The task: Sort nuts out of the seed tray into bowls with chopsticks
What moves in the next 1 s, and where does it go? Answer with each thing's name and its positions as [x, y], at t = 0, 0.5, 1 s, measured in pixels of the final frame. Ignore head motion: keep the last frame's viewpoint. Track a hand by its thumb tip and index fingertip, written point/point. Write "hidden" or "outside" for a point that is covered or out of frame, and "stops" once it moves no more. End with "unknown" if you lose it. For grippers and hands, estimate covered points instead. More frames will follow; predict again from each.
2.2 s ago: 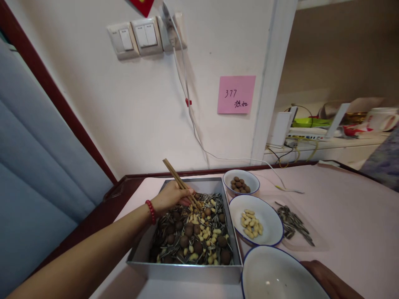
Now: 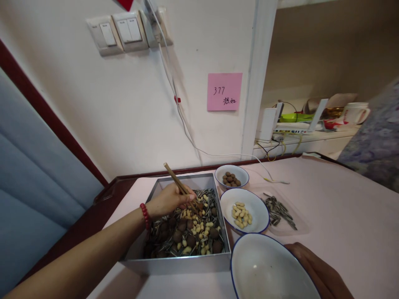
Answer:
left hand: [197, 198]/[196, 199] [196, 197]/[194, 198] [190, 188]/[189, 191]

